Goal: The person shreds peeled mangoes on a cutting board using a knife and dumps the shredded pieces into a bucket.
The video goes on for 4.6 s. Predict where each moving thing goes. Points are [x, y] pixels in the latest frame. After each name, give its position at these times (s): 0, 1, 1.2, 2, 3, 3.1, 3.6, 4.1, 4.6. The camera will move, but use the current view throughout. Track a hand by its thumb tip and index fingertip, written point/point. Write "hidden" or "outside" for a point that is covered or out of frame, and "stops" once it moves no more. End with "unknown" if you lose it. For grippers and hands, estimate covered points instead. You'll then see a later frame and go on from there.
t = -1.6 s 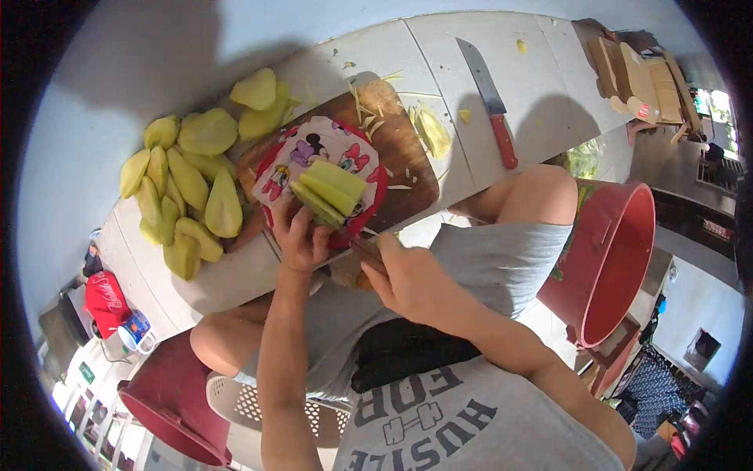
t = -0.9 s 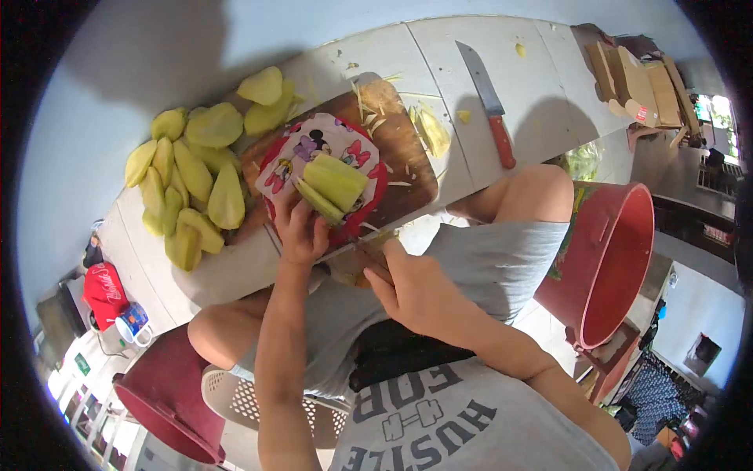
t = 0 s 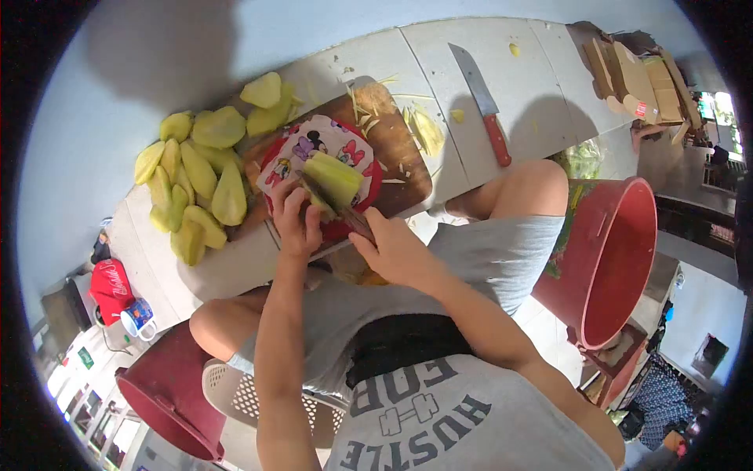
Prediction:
knife with dark brown handle: [342, 210] [427, 212] [431, 216] [352, 192] [334, 198] [345, 195] [336, 208] [335, 200] [342, 200]
left hand: [317, 203]/[304, 187] [354, 193]/[349, 169] [347, 203]/[349, 184] [327, 218]/[330, 204] [321, 214]/[331, 203] [320, 217]/[330, 206] [318, 211]/[327, 199] [322, 221]/[332, 206] [320, 215]/[326, 205]
right hand: [355, 237]/[372, 226] [441, 249]/[449, 240] [442, 251]/[449, 238] [365, 221]/[381, 209] [360, 223]/[377, 209] [362, 229]/[378, 213] [360, 237]/[377, 217] [364, 230]/[375, 213] [364, 221]/[376, 205]

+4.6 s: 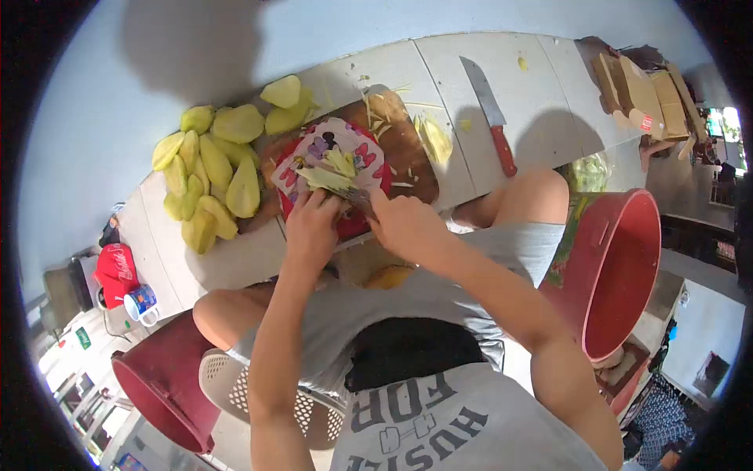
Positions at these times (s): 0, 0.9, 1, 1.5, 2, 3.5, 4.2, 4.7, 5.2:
knife with dark brown handle: [352, 198] [350, 201] [344, 207] [354, 211] [350, 216] [349, 222] [349, 218] [348, 222] [346, 231]
left hand: [330, 211]/[336, 202] [331, 212]/[332, 207] [332, 212]/[333, 207] [329, 213]/[335, 201] [329, 220]/[332, 215] [324, 228]/[330, 221] [328, 221]/[330, 212] [326, 228]/[331, 220] [324, 234]/[330, 222]
right hand: [371, 218]/[384, 205] [371, 221]/[381, 203] [371, 223]/[380, 203] [369, 222]/[380, 210] [373, 239]/[382, 223] [373, 249]/[380, 235] [374, 241]/[381, 227] [370, 249]/[381, 236] [373, 263]/[382, 248]

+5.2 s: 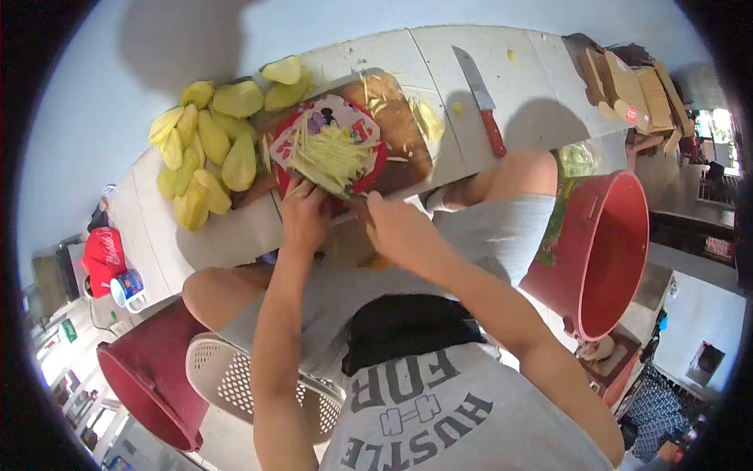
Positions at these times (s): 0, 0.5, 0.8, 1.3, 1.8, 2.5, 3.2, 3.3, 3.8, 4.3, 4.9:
knife with dark brown handle: [344, 198] [345, 194] [344, 200] [339, 209] [341, 203] [335, 212] [340, 214] [347, 213] [384, 165] [381, 181] [399, 174]
cut peeled green mango: [328, 157] [327, 157] [326, 160] [322, 162] [322, 160] [323, 162] [326, 162] [326, 162] [343, 163] [339, 161] [337, 166]
left hand: [320, 205]/[327, 192] [319, 205]/[326, 188] [321, 204]/[325, 188] [321, 201]/[325, 183] [321, 208]/[325, 192] [317, 208]/[321, 193] [316, 211]/[318, 203] [315, 208]/[317, 200] [318, 180]/[324, 172] [330, 218]/[351, 185] [312, 166]/[333, 123]
right hand: [370, 230]/[380, 216] [368, 216]/[377, 202] [368, 225]/[379, 212] [368, 238]/[375, 223] [363, 226]/[373, 210] [364, 240]/[372, 224] [363, 240]/[373, 226] [364, 239]/[374, 226] [399, 203]/[414, 194] [401, 215]/[402, 196] [428, 218]/[432, 189]

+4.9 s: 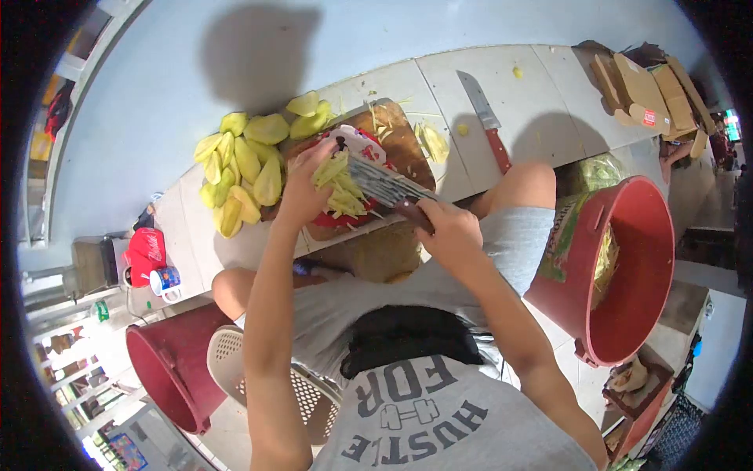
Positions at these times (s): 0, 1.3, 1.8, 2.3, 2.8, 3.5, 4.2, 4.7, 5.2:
knife with dark brown handle: [391, 191] [348, 111] [439, 62] [689, 225] [679, 235] [561, 135] [367, 182] [369, 179] [369, 189]
red-edged cartoon-print cloth pad: [341, 173] [338, 176] [403, 142] [622, 229] [634, 206] [318, 147] [353, 177] stops
cut peeled green mango: [340, 185] [336, 181] [418, 146] [644, 265] hidden hidden hidden hidden hidden
peeled green mango piece: [267, 128] [267, 128] [267, 128] [267, 128] [267, 128] [267, 128] [267, 128] [275, 130] [349, 185]
left hand: [322, 185]/[336, 149] [311, 198]/[312, 200] [367, 151]/[365, 149] [641, 231]/[637, 232] [660, 195]/[660, 193] [276, 144]/[282, 137] [265, 154]/[254, 143] [273, 154]/[268, 120] [361, 206]/[344, 171]
right hand: [419, 230]/[421, 204] [375, 148]/[375, 136] [463, 114]/[468, 97] [670, 249]/[683, 246] [657, 257]/[669, 255] [557, 185]/[567, 174] [378, 212]/[392, 201] [383, 209]/[396, 202] [378, 216]/[391, 205]

